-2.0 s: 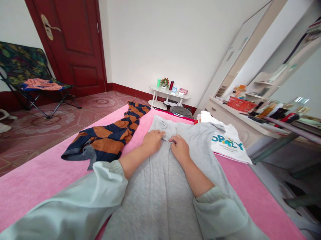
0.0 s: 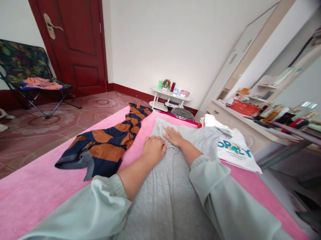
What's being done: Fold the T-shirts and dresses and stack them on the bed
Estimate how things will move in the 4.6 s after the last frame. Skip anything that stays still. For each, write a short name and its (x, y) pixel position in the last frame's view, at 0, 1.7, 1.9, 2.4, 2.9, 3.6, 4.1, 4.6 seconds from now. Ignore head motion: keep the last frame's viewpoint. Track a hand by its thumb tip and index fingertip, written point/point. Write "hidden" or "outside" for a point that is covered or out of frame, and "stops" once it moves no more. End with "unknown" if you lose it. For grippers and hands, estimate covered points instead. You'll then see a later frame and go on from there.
grey T-shirt: (170, 180) (182, 188) (180, 193) (183, 213) (188, 208) (178, 201) (171, 179) (171, 174)
left hand: (166, 145)/(165, 148) (165, 146)/(166, 146) (165, 145)/(167, 145) (169, 146)/(170, 135) (180, 142)/(181, 140) unknown
right hand: (164, 135)/(165, 129) (202, 116)/(204, 115) (202, 125)/(202, 118) outside outside outside (195, 148)/(192, 147) (172, 134)/(169, 127)

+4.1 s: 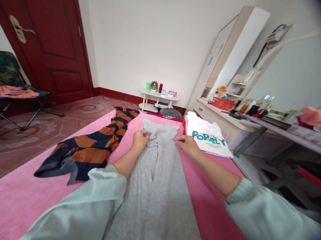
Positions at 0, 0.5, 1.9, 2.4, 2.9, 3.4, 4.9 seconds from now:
grey T-shirt: (156, 173) (157, 169) (159, 168) (159, 169) (159, 170) (158, 174) (154, 221)
left hand: (149, 136)/(151, 134) (153, 142)/(159, 145) (153, 143)/(162, 140) (157, 139)/(153, 144) (153, 142)/(157, 140) (156, 142)/(157, 139) (137, 234)/(144, 234)
right hand: (176, 142)/(174, 142) (157, 133)/(154, 126) unknown

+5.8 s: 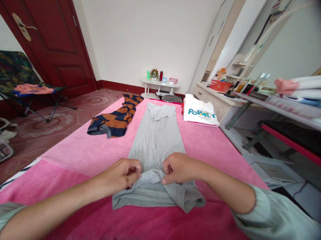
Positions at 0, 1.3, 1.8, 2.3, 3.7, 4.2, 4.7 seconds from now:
grey T-shirt: (158, 147) (158, 147) (160, 153) (160, 127) (160, 131) (160, 128) (161, 124)
left hand: (141, 177)/(137, 181) (130, 175)/(139, 179) unknown
right hand: (162, 179)/(171, 176) (189, 178)/(179, 176) (203, 194)/(203, 206) unknown

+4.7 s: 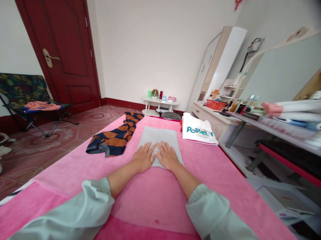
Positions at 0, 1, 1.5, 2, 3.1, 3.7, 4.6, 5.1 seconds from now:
grey T-shirt: (160, 142) (157, 146) (162, 148) (155, 141) (167, 152) (165, 151) (177, 147) (201, 142)
left hand: (156, 155)/(155, 145) (144, 150)/(137, 145) (154, 154)/(154, 154) (154, 154)/(155, 154) (154, 155)/(154, 156) (146, 152)/(139, 154) (180, 171)/(182, 168) (161, 141)/(162, 145)
right hand: (155, 151)/(157, 142) (165, 147)/(169, 143) (163, 135)/(163, 138) unknown

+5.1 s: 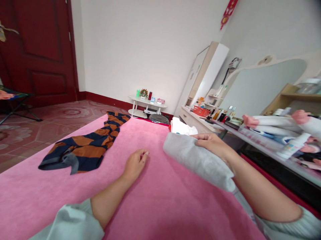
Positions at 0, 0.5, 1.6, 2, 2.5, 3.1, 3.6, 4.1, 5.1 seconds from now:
grey T-shirt: (197, 159) (191, 121) (183, 133) (183, 136) (183, 136) (185, 135) (187, 134) stops
left hand: (148, 151)/(149, 156) (149, 152)/(149, 156) (148, 156)/(150, 157) (148, 156)/(150, 157) (148, 157)/(150, 157) (148, 158)/(150, 157) (148, 158)/(150, 158) (148, 158)/(150, 160) (145, 159)/(148, 159)
right hand: (195, 143)/(188, 139) (193, 116)/(190, 112) (180, 126)/(179, 124) (197, 136)/(197, 135) (194, 133)/(191, 130) (194, 131)/(196, 130) (203, 141)/(207, 142) (204, 144)/(205, 140) (148, 161)/(148, 153)

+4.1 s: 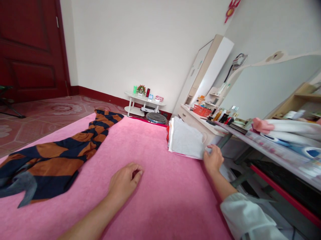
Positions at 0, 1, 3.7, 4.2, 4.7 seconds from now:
navy and orange striped shirt: (60, 155) (60, 155) (138, 191) (159, 185) (135, 184)
left hand: (140, 172)/(142, 174) (135, 174)/(140, 173) (131, 163)/(139, 155) (125, 153)/(125, 153) (118, 170)/(118, 165)
right hand: (207, 151)/(208, 146) (140, 175)/(141, 164) (152, 185)/(147, 172) (190, 159)/(185, 158) (180, 158)/(186, 154)

